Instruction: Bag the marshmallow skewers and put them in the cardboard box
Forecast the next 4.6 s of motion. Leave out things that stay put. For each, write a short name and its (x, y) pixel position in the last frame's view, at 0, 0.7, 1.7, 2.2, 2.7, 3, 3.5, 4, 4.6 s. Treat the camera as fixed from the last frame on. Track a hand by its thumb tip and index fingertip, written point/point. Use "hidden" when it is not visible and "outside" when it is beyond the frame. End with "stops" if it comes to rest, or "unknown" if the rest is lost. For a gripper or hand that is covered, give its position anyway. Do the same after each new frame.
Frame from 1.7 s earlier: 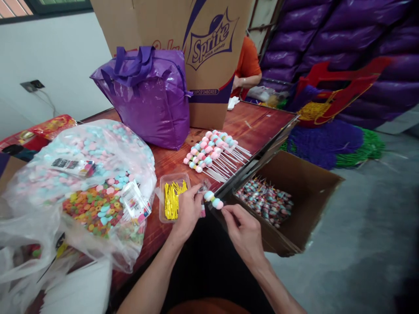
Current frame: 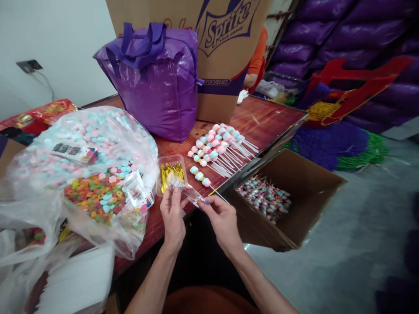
blue marshmallow skewer with pink base: (200, 177) (200, 177) (200, 177) (200, 177) (202, 184) (198, 196) (190, 208) (189, 204) (189, 203)
clear printed candy sleeve: (185, 189) (184, 202) (182, 201) (175, 196) (167, 189) (168, 190) (169, 198) (166, 192) (168, 193)
left hand: (178, 187)/(180, 185) (164, 190)/(167, 192) (171, 194)/(171, 195) (160, 194)/(161, 193) (150, 193)/(153, 192) (151, 190)/(152, 192) (156, 188)/(157, 190) (170, 189)/(173, 191) (176, 191)/(178, 192)
right hand: (199, 201)/(200, 205) (202, 202)/(204, 217) (201, 197)/(203, 205) (212, 187)/(212, 189) (215, 196)/(212, 198) (216, 208)/(212, 210) (210, 211)/(208, 217) (208, 210)/(203, 215) (200, 213)/(201, 200)

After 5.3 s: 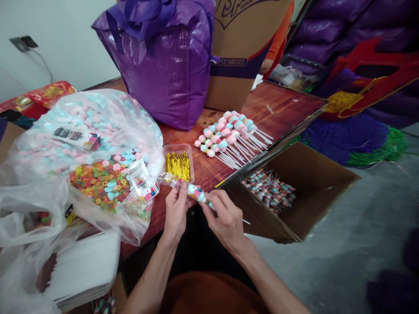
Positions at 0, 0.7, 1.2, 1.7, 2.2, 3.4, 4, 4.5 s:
blue marshmallow skewer with pink base: (200, 195) (195, 195) (196, 196) (196, 195) (194, 192) (183, 181) (180, 181) (173, 175)
left hand: (188, 183)/(190, 184) (184, 184)/(190, 184) (182, 181)/(186, 183) (183, 183)/(187, 183) (185, 186)/(191, 183) (185, 181)/(193, 184) (182, 177)/(185, 179) (185, 183)/(189, 183)
right hand: (205, 200)/(201, 197) (197, 198)/(196, 202) (197, 201)/(199, 191) (202, 198)/(197, 196) (200, 196)/(197, 194) (198, 206)/(197, 214) (196, 203)/(196, 213) (194, 207)/(196, 220)

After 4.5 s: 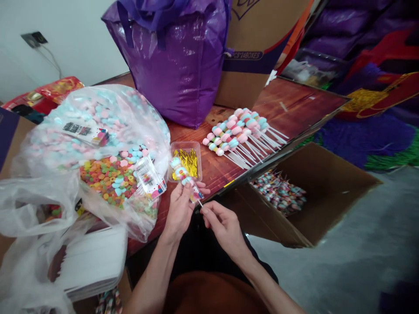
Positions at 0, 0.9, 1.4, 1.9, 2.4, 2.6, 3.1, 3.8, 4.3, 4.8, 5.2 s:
blue marshmallow skewer with pink base: (182, 173) (155, 175) (157, 170) (161, 169) (176, 168) (183, 167) (190, 168) (208, 176) (198, 171) (213, 174) (232, 186)
clear printed candy sleeve: (185, 177) (155, 177) (157, 173) (161, 171) (176, 170) (183, 169) (190, 170) (208, 178) (199, 173) (213, 176) (233, 188)
gold twist tie: hidden hidden hidden hidden (177, 186) (181, 185) (187, 188) (199, 196) (197, 194) (212, 194) (250, 218)
left hand: (195, 181)/(198, 182) (161, 188)/(165, 192) (163, 187)/(164, 191) (165, 184)/(162, 186) (177, 187)/(174, 188) (182, 186)/(180, 187) (185, 183)/(185, 192) (200, 193)/(202, 190) (200, 189)/(197, 191) (203, 186)/(212, 187) (247, 204)/(248, 217)
right hand: (203, 207)/(205, 220) (187, 173)/(186, 177) (190, 166)/(188, 165) (196, 156)/(192, 156) (178, 186)/(179, 190) (184, 185)/(185, 190) (191, 188)/(190, 192) (199, 190)/(201, 194) (208, 196)/(197, 193) (218, 194)/(211, 199) (250, 214)/(240, 212)

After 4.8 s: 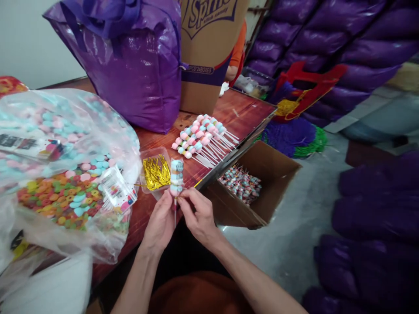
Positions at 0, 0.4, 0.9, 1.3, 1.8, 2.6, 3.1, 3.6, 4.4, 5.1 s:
blue marshmallow skewer with pink base: (177, 178) (194, 187) hidden hidden hidden hidden hidden hidden hidden hidden
clear printed candy sleeve: (177, 180) (196, 189) hidden hidden hidden hidden hidden hidden hidden hidden
gold twist tie: (177, 197) (211, 213) hidden hidden hidden hidden hidden hidden hidden hidden
clear printed candy sleeve: hidden hidden (115, 190) (114, 197) (164, 202) (165, 194) (164, 185) (162, 174) (153, 180) (159, 186)
pink marshmallow skewer with blue base: hidden hidden hidden hidden (179, 150) (179, 150) (179, 150) (179, 150) (190, 182) (189, 190)
left hand: (168, 191)/(178, 191) (207, 201)/(210, 212) (123, 196)/(122, 191) (116, 198)/(118, 198) (156, 193)/(166, 191) (162, 185)/(160, 185) (152, 177)/(151, 178) (147, 171)/(147, 173) (136, 175)/(140, 178) (141, 176)/(143, 178)
right hand: (183, 196)/(177, 202) (210, 210)/(203, 210) (228, 187)/(227, 186) (173, 207)/(171, 205) (171, 194)/(175, 203) (185, 181)/(189, 198) (185, 176)/(189, 192) (202, 149)/(200, 151) (211, 190)/(206, 191) (210, 195)/(205, 196)

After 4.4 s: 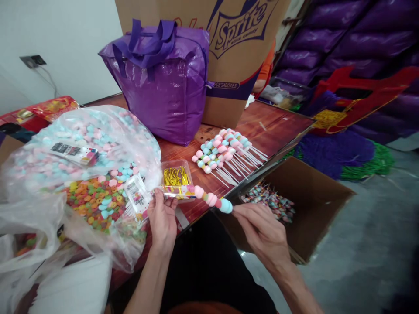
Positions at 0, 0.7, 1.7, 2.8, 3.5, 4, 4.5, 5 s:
clear printed candy sleeve: (174, 193) (179, 200) hidden (177, 200) (180, 196) (180, 196) (176, 199) (177, 198)
pink marshmallow skewer with blue base: (212, 200) (210, 209) (199, 210) (189, 208) (188, 205) stops
right hand: (236, 212)/(230, 212) (234, 217)/(228, 218) (221, 218)/(216, 224) (205, 223)/(202, 229) (197, 222)/(199, 231) (197, 218)/(199, 230) stops

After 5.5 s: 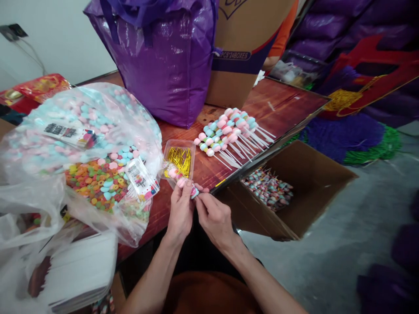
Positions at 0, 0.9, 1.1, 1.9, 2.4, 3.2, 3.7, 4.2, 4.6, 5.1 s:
left hand: (191, 180)/(193, 183) (177, 179)/(190, 181) (176, 180)/(188, 181) (178, 179)/(176, 180) (181, 180)/(180, 177) (183, 180)/(188, 184) (183, 182)/(187, 186) (188, 187)/(180, 185) stops
right hand: (198, 198)/(193, 204) (195, 204)/(189, 211) (195, 206)/(190, 213) (201, 203)/(196, 204) (201, 203)/(194, 206) (203, 198)/(198, 203) (204, 197)/(200, 203) (206, 197)/(199, 201) (206, 195)/(200, 200) (204, 198)/(197, 201)

